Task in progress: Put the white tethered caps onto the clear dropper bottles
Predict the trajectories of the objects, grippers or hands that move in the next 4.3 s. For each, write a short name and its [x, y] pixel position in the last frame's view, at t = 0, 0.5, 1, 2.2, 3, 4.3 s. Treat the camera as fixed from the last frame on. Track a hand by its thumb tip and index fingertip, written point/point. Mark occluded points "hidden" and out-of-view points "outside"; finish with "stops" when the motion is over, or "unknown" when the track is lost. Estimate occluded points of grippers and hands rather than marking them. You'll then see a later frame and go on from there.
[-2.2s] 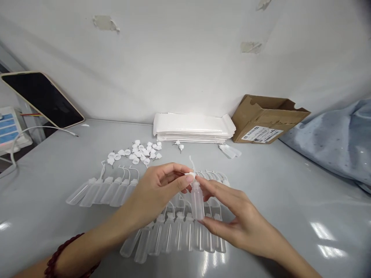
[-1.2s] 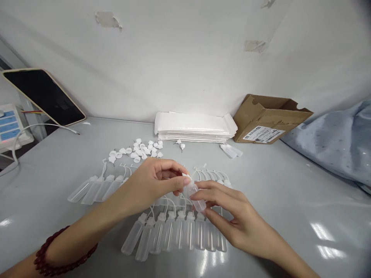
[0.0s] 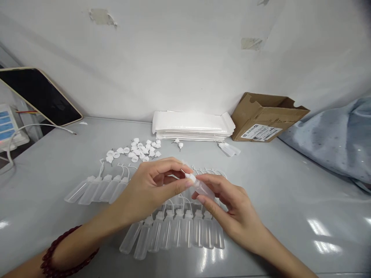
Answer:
white needle-tip cap: [191, 178] [192, 179] [191, 181] [190, 186] stops
left hand: [192, 182]/[194, 177] [195, 180]/[193, 177] [195, 182]/[193, 184] [191, 190]/[199, 186] [191, 187]/[188, 200] [194, 185]/[189, 200]

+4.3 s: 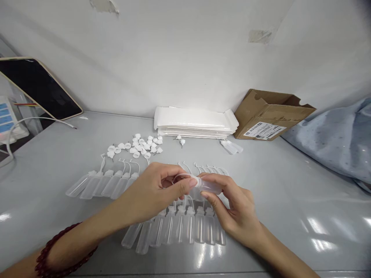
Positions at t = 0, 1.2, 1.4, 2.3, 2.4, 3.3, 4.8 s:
clear dropper bottle: [210, 186] [208, 195] [211, 189] [237, 143] stops
white needle-tip cap: [195, 181] [194, 190] [197, 183] hidden hidden hidden hidden
clear dropper bottle: hidden hidden hidden [229, 189] [229, 189] [228, 172] [206, 188]
white needle-tip cap: [183, 141] [183, 141] [183, 141] hidden hidden [190, 170] [195, 181]
left hand: [197, 182]/[192, 197] [194, 194]/[201, 199] [194, 185]/[200, 186] [187, 142]/[184, 137] [188, 144]/[186, 138] [193, 175]/[191, 171] [199, 182]/[198, 185]
right hand: [206, 192]/[201, 181] [206, 191]/[202, 189] [209, 179]/[209, 181] [234, 174]/[232, 170] [235, 190]/[230, 174] [228, 185]/[222, 158] [212, 197]/[216, 201]

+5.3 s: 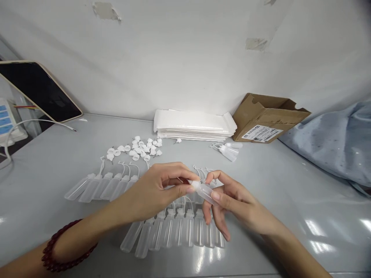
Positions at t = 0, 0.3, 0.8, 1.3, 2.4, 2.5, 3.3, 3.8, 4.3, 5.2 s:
clear dropper bottle: [208, 194] [206, 189] [207, 190] [208, 189] [212, 190] [211, 190] [211, 191] [211, 189] [218, 168] [220, 161]
white needle-tip cap: [195, 185] [195, 179] [193, 182] [193, 185] [197, 185] [197, 185] [196, 187] [196, 186] [206, 162] [210, 155]
left hand: [196, 186]/[204, 186] [198, 179]/[201, 174] [196, 180]/[187, 195] [196, 190]/[200, 180] [195, 189]/[199, 188] [195, 189]/[199, 188] [198, 188]/[197, 196] [195, 189]/[197, 193] [188, 172]/[187, 161] [178, 160]/[177, 149]
right hand: [212, 190]/[206, 187] [209, 193]/[201, 183] [206, 199]/[197, 186] [211, 197]/[199, 179] [210, 196]/[198, 184] [209, 195]/[198, 185] [209, 197]/[197, 186] [207, 195]/[198, 186] [216, 174]/[211, 161] [225, 202]/[216, 180]

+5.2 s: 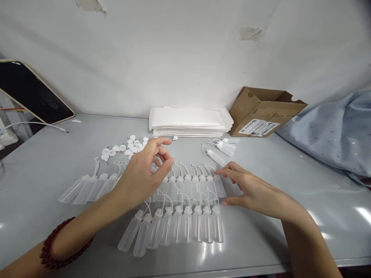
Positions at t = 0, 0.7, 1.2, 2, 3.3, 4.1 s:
clear dropper bottle: [220, 187] [224, 169] [215, 177] [206, 182] [202, 182] [204, 185]
white needle-tip cap: [175, 138] [187, 149] [196, 156] [191, 168] [189, 175] [188, 178]
left hand: [173, 157]/[172, 146] [175, 139]/[174, 139] [200, 156]/[196, 157] [196, 165]/[197, 176] [192, 179]/[203, 170] [192, 181]/[195, 181]
right hand: [223, 198]/[214, 176] [222, 179]/[219, 161] [212, 186]/[206, 157] [210, 195]/[195, 166] [208, 177]/[205, 200] [201, 193]/[198, 198]

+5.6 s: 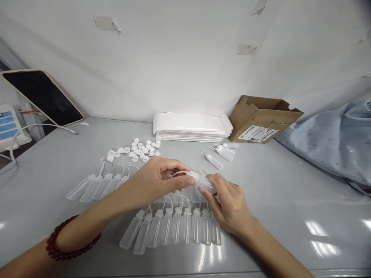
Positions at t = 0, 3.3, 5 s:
right hand: [204, 187]/[202, 185] [219, 156]/[213, 158] [218, 184]/[212, 179]

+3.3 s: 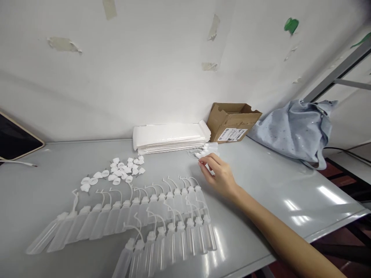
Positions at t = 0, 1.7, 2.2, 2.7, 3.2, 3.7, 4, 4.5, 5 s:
clear dropper bottle: [200, 198] [200, 198] [200, 198] [200, 198] [200, 193] [197, 199] [187, 222] [187, 225] [180, 209]
white needle-tip cap: hidden hidden hidden [141, 173] [140, 174] [161, 194] [169, 207] [170, 210] [164, 204]
right hand: [203, 163]/[198, 165] [206, 190]/[200, 186] [209, 195]/[199, 189] [210, 206]/[196, 189] [206, 204]/[194, 184] [203, 213]/[187, 182] [197, 242]/[172, 200] [196, 243]/[174, 209] [194, 214]/[182, 211]

